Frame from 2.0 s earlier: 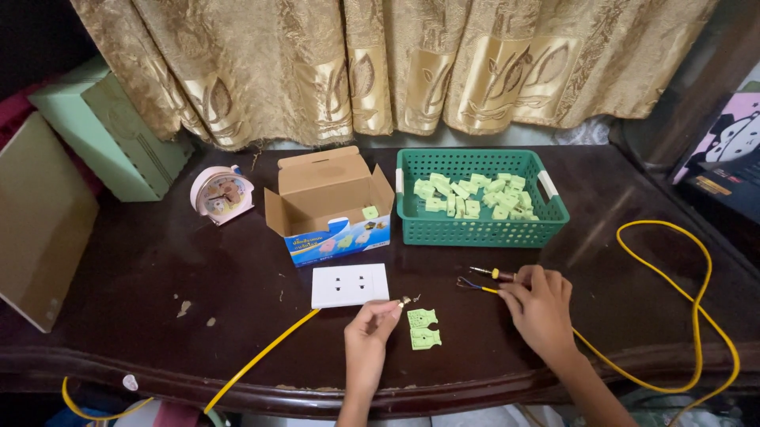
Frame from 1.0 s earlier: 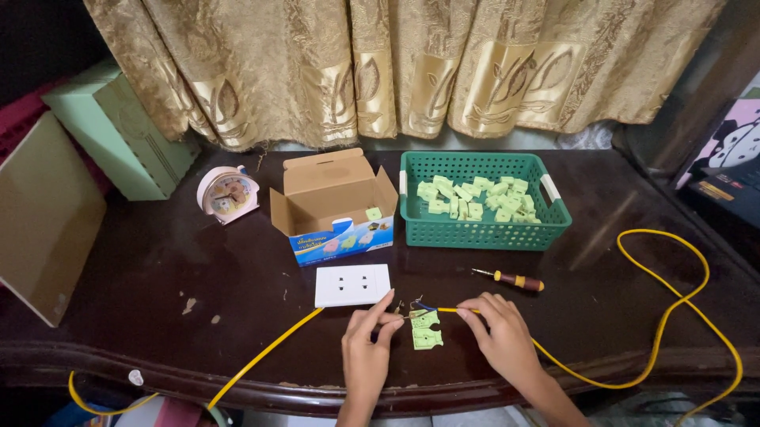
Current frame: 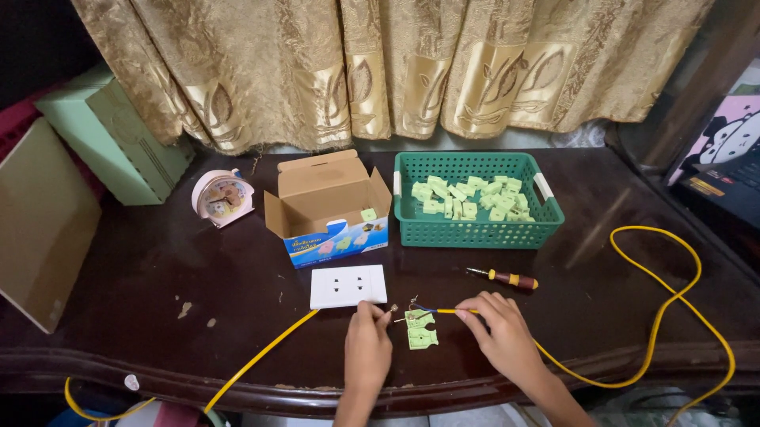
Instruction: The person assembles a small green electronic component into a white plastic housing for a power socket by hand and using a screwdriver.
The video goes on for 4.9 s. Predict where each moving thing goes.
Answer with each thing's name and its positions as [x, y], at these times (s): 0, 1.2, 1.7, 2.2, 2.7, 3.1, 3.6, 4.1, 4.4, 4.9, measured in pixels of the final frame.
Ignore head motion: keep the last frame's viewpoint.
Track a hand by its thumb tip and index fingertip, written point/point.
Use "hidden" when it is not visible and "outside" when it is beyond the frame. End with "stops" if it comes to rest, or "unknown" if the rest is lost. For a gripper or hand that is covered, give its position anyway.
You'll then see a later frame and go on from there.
green plug housing cover half: [422, 338] [422, 338] [422, 338] [422, 338] [422, 338] [422, 338] [419, 355] [420, 356] [421, 321] [420, 321]
metal plug pin: [393, 308] [400, 321] [404, 319] [402, 319] [401, 318] [401, 318] [400, 318] [400, 318] hidden hidden
left hand: [383, 317]/[380, 324] [393, 323]/[394, 320] [399, 321]/[405, 319] [389, 325]/[400, 324] [388, 334]/[406, 325] [388, 331]/[406, 322] [419, 365]/[408, 357] [420, 368]/[416, 347] [415, 330]/[420, 311] [405, 328]/[417, 314]
right hand: [460, 314]/[458, 313] [454, 322]/[454, 328] [459, 319]/[459, 324] [455, 319]/[458, 323] [455, 320]/[457, 323] [454, 320]/[457, 323] [453, 319]/[457, 323] [453, 319]/[457, 323] [454, 321]/[458, 325] [450, 322]/[453, 321]

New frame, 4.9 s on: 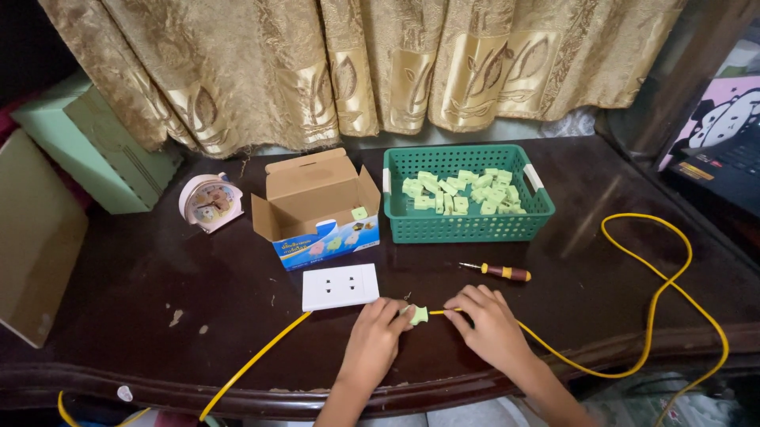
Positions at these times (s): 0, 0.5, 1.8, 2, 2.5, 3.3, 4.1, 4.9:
green plug housing base half: [417, 318] [422, 306] [408, 300] [409, 297] [392, 285] [384, 295] stops
green plug housing cover half: [416, 314] [424, 301] [409, 298] [412, 296] [397, 284] [386, 294] stops
red and yellow screwdriver: [500, 272] [500, 272] [500, 272] [500, 272] [500, 272] [500, 272] [500, 272] [480, 280]
small metal screw: [407, 295] hidden hidden hidden hidden [409, 293] [393, 300] [392, 298]
left hand: [401, 322]/[412, 308] [408, 316]/[401, 289] [405, 305]/[398, 310] [403, 314]/[405, 292] [399, 300]/[394, 283] [383, 302]/[384, 294] [385, 304]/[396, 294] [386, 304]/[390, 295]
right hand: [446, 314]/[449, 313] [429, 311]/[428, 302] [416, 311]/[406, 302] [417, 306]/[408, 298] [406, 322]/[400, 282] [408, 292]/[407, 296] [416, 281]/[419, 276] [473, 284]/[480, 282]

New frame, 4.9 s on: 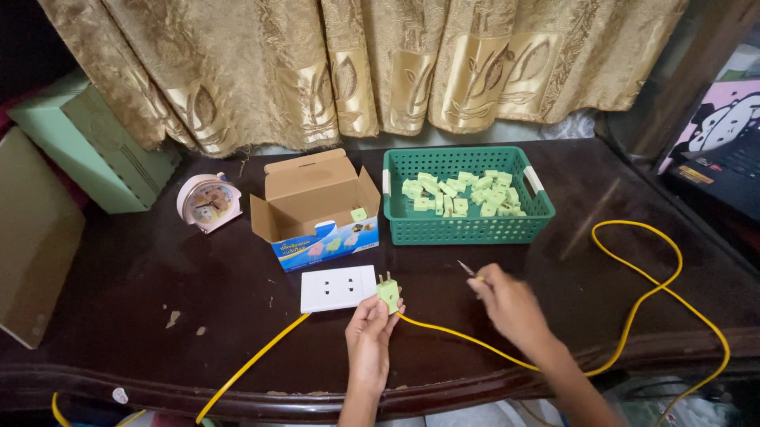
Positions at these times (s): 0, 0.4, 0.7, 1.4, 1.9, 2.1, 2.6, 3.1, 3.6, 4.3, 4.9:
red and yellow screwdriver: [480, 280] [432, 313] [428, 308] [430, 312] [429, 312] [432, 314] [429, 309] [429, 308] [428, 306] [424, 305] [429, 310]
right hand: [472, 284]/[480, 283] [416, 321]/[433, 310] [413, 313]/[427, 309] [414, 320]/[429, 311] [421, 295]/[437, 320] [415, 327]/[425, 306] [421, 298]/[450, 323] [411, 314]/[435, 315] [404, 305]/[419, 292] [417, 297]/[447, 320] [402, 314]/[419, 287]

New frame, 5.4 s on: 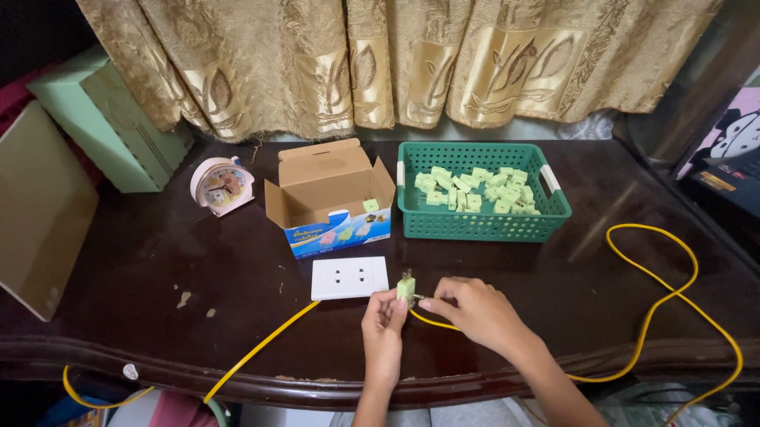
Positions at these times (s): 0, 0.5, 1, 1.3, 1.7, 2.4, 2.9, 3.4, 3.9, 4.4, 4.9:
red and yellow screwdriver: [439, 302] [436, 301] [441, 301] [440, 304] [436, 302] [436, 306] [432, 308] [436, 310] [434, 320] [432, 312] [428, 327]
right hand: [423, 304]/[440, 314] [425, 296]/[455, 319] [416, 300]/[431, 299] [419, 310]/[440, 312] [427, 296]/[453, 320] [422, 310]/[441, 312] [423, 307]/[443, 321] [421, 315]/[443, 313] [428, 296]/[423, 333] [419, 317]/[442, 325] [427, 305]/[424, 335]

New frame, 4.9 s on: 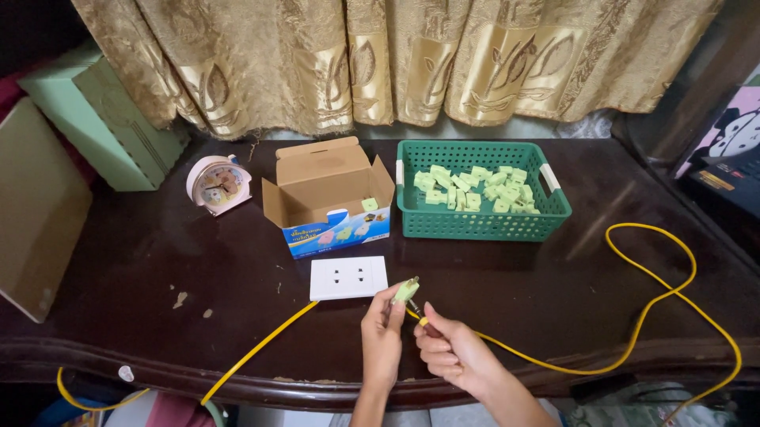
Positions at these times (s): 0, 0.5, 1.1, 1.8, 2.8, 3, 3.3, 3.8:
green plug housing base half: [405, 291] [405, 290] [398, 288] [393, 289] [368, 259] [364, 262] [360, 267] [363, 270]
green plug housing cover half: [408, 293] [408, 291] [403, 288] [397, 290] [370, 259] [366, 262] [364, 267] [366, 270]
yellow cable with stripped end: [674, 292] [675, 292] [675, 294] [679, 298] [655, 292] stops
red and yellow screwdriver: [427, 326] [428, 317] [433, 310] [492, 273] stops
left hand: [401, 301]/[406, 286] [402, 301]/[405, 288] [400, 299]/[397, 284] [401, 296]/[382, 271] [377, 297]/[319, 264] [376, 296]/[321, 264] [370, 299]/[321, 266] [363, 297]/[324, 265]
right hand: [427, 304]/[424, 335] [421, 315]/[432, 336] [425, 304]/[431, 321] [431, 298]/[432, 324] [356, 269]/[368, 265] [355, 272]/[363, 262] [352, 276]/[361, 265] [351, 278]/[364, 264]

